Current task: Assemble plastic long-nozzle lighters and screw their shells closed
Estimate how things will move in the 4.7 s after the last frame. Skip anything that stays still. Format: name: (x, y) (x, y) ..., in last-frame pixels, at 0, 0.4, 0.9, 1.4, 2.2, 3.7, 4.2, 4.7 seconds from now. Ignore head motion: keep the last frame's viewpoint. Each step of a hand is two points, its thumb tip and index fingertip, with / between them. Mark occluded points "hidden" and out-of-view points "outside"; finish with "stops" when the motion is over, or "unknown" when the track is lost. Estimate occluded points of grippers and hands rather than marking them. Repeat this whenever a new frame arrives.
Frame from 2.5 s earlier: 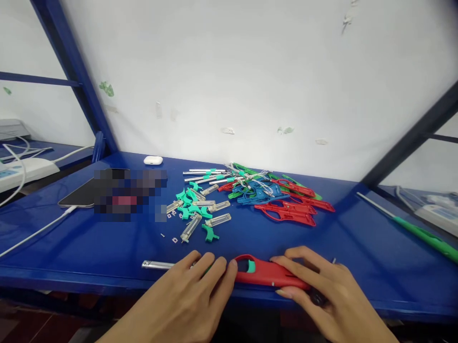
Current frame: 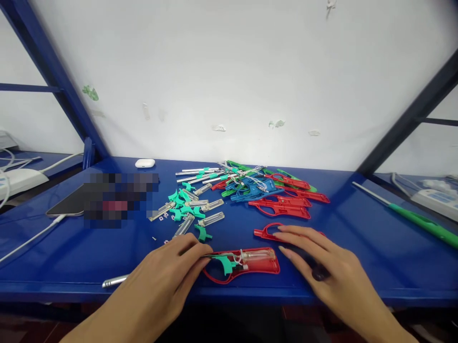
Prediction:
red lighter body shell: (243, 264) (246, 266) (247, 268) (246, 267) (260, 269) (249, 260) stops
red lighter cover shell: (281, 233) (295, 237) stops
metal lighter nozzle with teal collar: (118, 280) (136, 268) (132, 276) (174, 267) (162, 259) (169, 260) (196, 255) (203, 251)
teal lighter trigger: (226, 263) (230, 265) (230, 268) (177, 203) hidden hidden hidden hidden
clear lighter gas tank: (259, 255) (257, 258) (256, 259) (258, 259) (263, 252) (213, 205) stops
dark-handled screwdriver: (319, 272) (301, 287) (300, 285) (301, 283) (300, 272) (236, 200) (255, 230) (288, 280)
left hand: (202, 254)/(214, 253) (204, 258)/(224, 258) (200, 263)/(219, 263) (178, 211)/(182, 210) (245, 252)/(253, 263) (178, 198)/(181, 198) (202, 262)/(208, 255) (199, 259)/(210, 256)
right hand: (289, 250)/(274, 238) (267, 269)/(253, 251) (268, 269)/(253, 251) (268, 265)/(254, 255) (274, 253)/(264, 247) (222, 197)/(224, 200) (230, 226)/(232, 226) (257, 265)/(251, 250)

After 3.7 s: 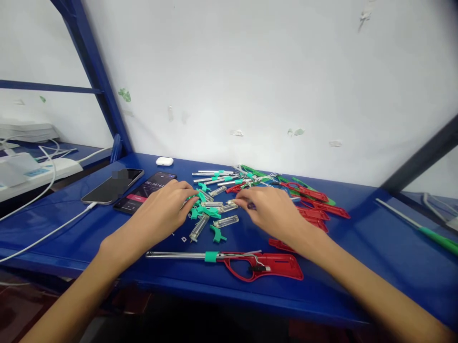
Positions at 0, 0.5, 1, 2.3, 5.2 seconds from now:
metal lighter nozzle with teal collar: (186, 255) (210, 254) (218, 251) (151, 236) hidden
dark-handled screwdriver: (252, 205) (272, 236) (307, 291) (307, 294) (326, 299)
green lighter body with metal nozzle: (442, 242) (442, 242) (442, 242) (442, 242) (262, 289)
green lighter cover shell: (443, 242) (443, 242) (443, 242) (443, 242) (271, 288)
left hand: (197, 197)/(199, 197) (218, 261)/(225, 255) (215, 258)/(225, 257) (228, 248)/(228, 254) (227, 288)/(239, 269)
right hand: (238, 200)/(239, 204) (249, 229)/(249, 230) (274, 272)/(266, 256) (278, 275)/(263, 257) (284, 296)/(271, 271)

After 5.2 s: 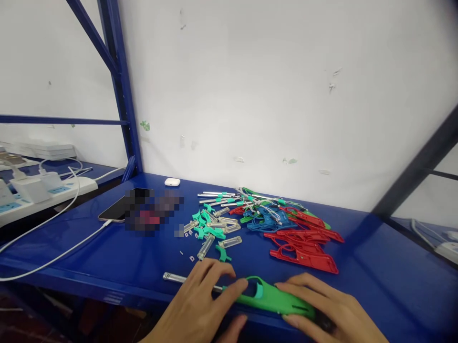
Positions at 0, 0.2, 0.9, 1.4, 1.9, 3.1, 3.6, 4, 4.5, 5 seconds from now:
dark-handled screwdriver: (326, 323) (357, 304) (328, 271) (335, 262) (336, 263) (329, 259) (326, 256) (329, 261) (332, 262) (327, 257)
green lighter body with metal nozzle: (268, 300) (267, 298) (272, 294) (274, 294) (274, 293) (276, 290) (278, 291) stops
green lighter cover shell: (276, 298) (275, 296) (279, 292) (281, 292) (281, 291) (283, 288) (285, 289) stops
left hand: (234, 308)/(245, 289) (233, 300)/(248, 289) (233, 294)/(247, 287) (232, 294)/(246, 285) (229, 294)/(246, 288) (231, 294)/(248, 288) stops
right hand: (287, 321)/(275, 294) (348, 306)/(308, 264) (337, 241)/(329, 267) (360, 254)/(333, 256) (356, 259)/(338, 258) (331, 256)/(329, 242) (332, 256)/(325, 241) (325, 264)/(332, 254) (325, 266)/(342, 260) (325, 262)/(334, 249)

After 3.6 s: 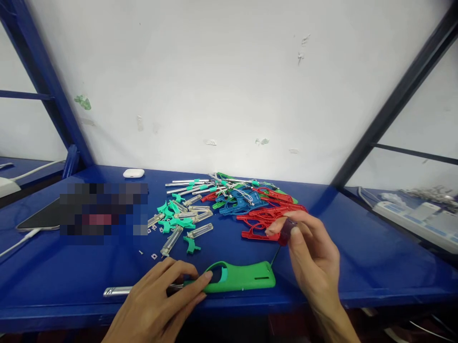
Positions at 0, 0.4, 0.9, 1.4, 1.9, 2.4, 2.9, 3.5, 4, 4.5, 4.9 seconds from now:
dark-handled screwdriver: (286, 232) (288, 236) (291, 237) (287, 232) (291, 228) (291, 236) (294, 229) (304, 233) (303, 266) (295, 265) (292, 261)
right hand: (292, 231)/(286, 217) (285, 240)/(291, 229) (284, 242)/(300, 234) (286, 238)/(293, 224) (294, 232)/(296, 212) (282, 248)/(296, 229) (288, 235)/(300, 220) (309, 232)/(309, 204) (269, 269)/(273, 271) (267, 263)/(268, 271) (266, 261)/(271, 269)

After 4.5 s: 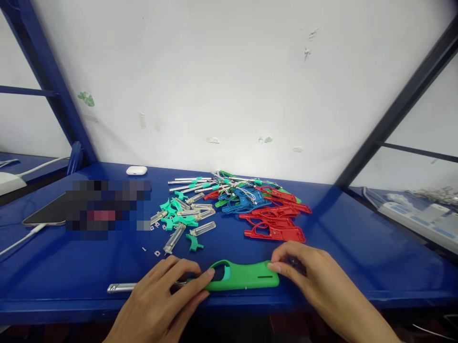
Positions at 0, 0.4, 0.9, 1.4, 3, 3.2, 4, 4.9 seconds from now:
dark-handled screwdriver: (298, 265) (296, 261) (221, 214) hidden hidden hidden (287, 286) (286, 285)
green lighter body with metal nozzle: (239, 277) (240, 280) (238, 281) (235, 283) (240, 330) (243, 299) (245, 280) (250, 279)
green lighter cover shell: (246, 274) (244, 277) (238, 281) (231, 284) (238, 335) (241, 297) (249, 275) (254, 275)
left hand: (199, 288)/(214, 273) (199, 287)/(215, 274) (197, 286)/(216, 274) (195, 287)/(213, 275) (172, 329)/(202, 299) (173, 301)/(203, 279) (216, 295)/(224, 278) (218, 293)/(223, 283)
right hand: (270, 262)/(272, 270) (270, 260)/(274, 268) (201, 223)/(204, 229) (153, 228)/(163, 226) unknown

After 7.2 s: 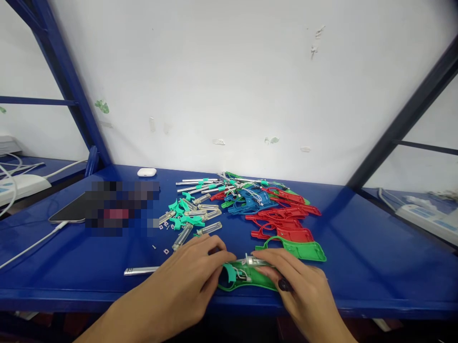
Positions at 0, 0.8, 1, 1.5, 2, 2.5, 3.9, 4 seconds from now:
dark-handled screwdriver: (285, 285) (297, 281) (301, 281) (271, 271) (206, 225) (206, 230) (280, 283) (278, 284)
green lighter body with metal nozzle: (249, 277) (247, 269) (246, 268) (239, 272) (239, 272) (239, 272) (235, 271) (235, 272)
clear lighter gas tank: (258, 260) (265, 252) (265, 249) (236, 246) (191, 220) (186, 225) hidden hidden
left hand: (212, 266)/(238, 265) (227, 259)/(236, 273) (228, 259)/(238, 267) (221, 250)/(225, 251) (156, 225)/(170, 230) (174, 230)/(181, 223) (171, 269)/(207, 262) (167, 275)/(207, 263)
right hand: (268, 267)/(251, 256) (286, 263)/(264, 251) (282, 255)/(270, 246) (247, 249)/(234, 240) (207, 216)/(188, 220) (200, 221)/(180, 223) (250, 278)/(242, 260) (249, 275)/(241, 262)

